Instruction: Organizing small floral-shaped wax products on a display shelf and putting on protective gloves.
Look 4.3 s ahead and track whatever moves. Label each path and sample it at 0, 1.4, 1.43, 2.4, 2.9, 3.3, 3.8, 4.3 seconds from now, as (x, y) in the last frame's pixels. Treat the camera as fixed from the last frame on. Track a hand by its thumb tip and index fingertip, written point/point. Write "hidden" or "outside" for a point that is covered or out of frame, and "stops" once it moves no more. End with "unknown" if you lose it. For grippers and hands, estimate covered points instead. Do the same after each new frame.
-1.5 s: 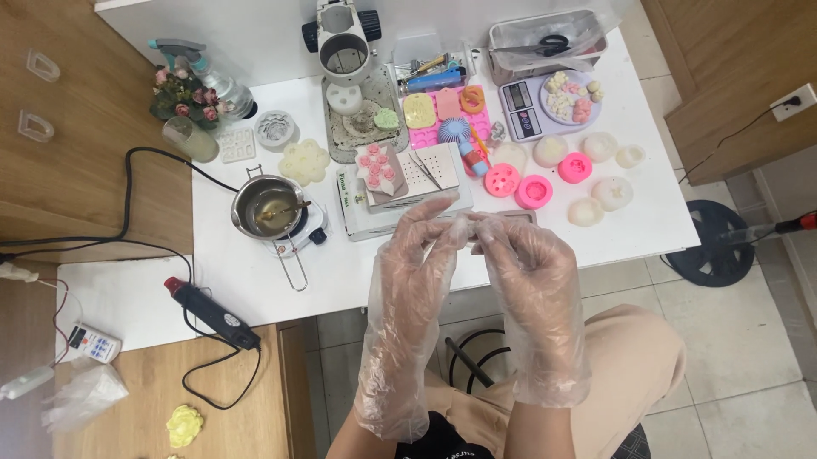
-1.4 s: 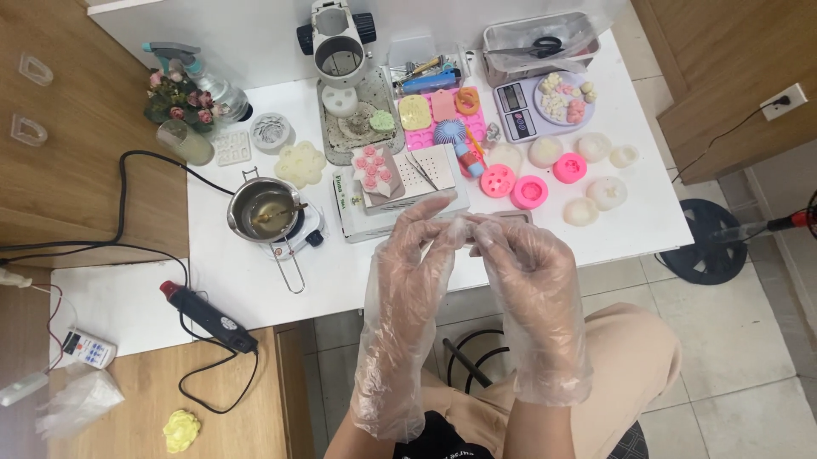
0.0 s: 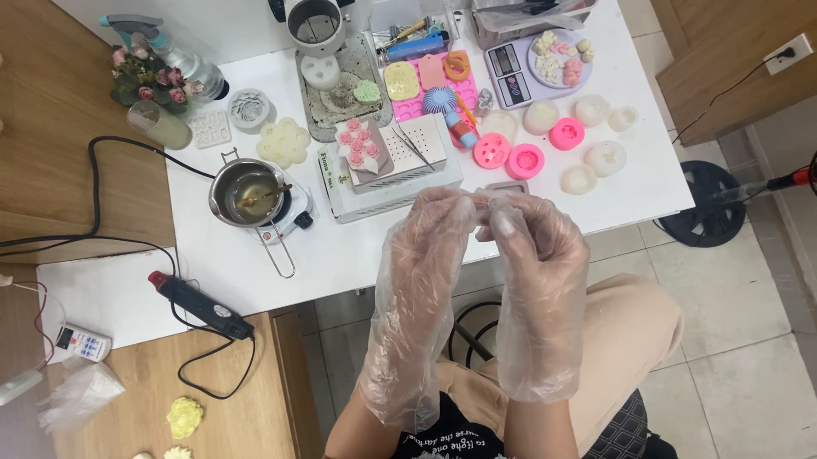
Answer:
white wax tablet with pink roses: (359, 144) (359, 144) (359, 144) (359, 144) (361, 150) (347, 148) (350, 146) (360, 126)
left hand: (466, 208)/(492, 208) (451, 192)/(495, 188) (449, 193)/(491, 188) (317, 171)/(316, 169) (338, 144)/(355, 139) (316, 144)/(332, 132) (315, 136)/(335, 128) (312, 120)/(344, 94)
right hand: (504, 213)/(496, 202) (526, 202)/(508, 206) (526, 200)/(508, 205) (391, 187)/(399, 168) (368, 185)/(388, 143) (356, 189)/(373, 143) (366, 185)/(374, 162) (383, 168)/(385, 144)

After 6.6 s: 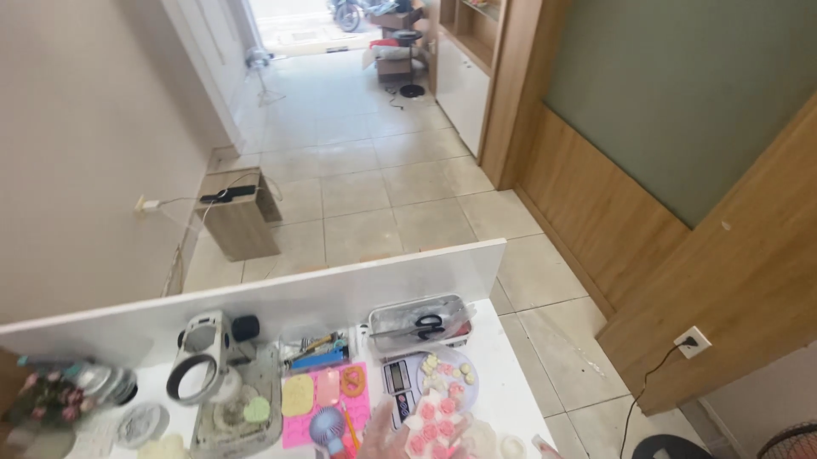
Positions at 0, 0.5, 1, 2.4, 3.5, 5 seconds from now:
white wax tablet with pink roses: hidden outside outside (574, 152) (468, 85) (454, 54)

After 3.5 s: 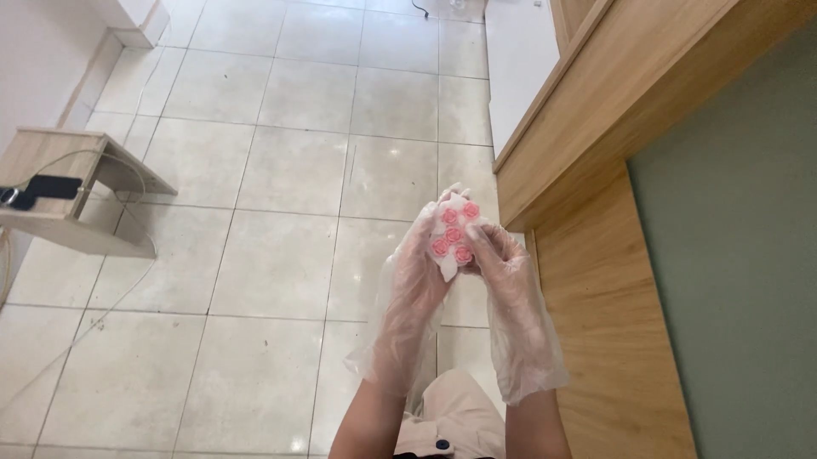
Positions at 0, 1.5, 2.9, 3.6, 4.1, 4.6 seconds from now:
white wax tablet with pink roses: (454, 235) (533, 17) outside outside outside outside
left hand: (428, 210)/(452, 190) (520, 36)/(516, 43) outside outside outside outside/(587, 13)
right hand: (473, 231)/(465, 228) (539, 38)/(531, 48) outside outside outside outside

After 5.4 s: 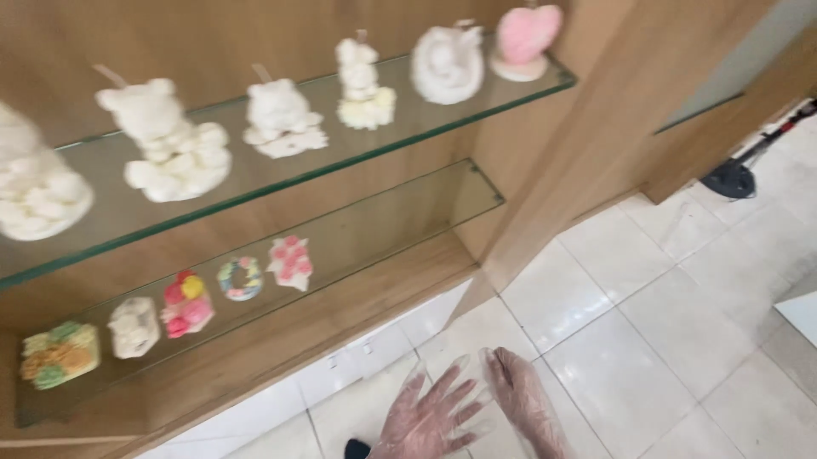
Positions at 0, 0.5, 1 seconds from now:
left hand: (420, 370)/(461, 366) (558, 425)/(596, 448) (650, 423)/(673, 458)
right hand: (494, 358)/(499, 354) (615, 433)/(610, 449) outside

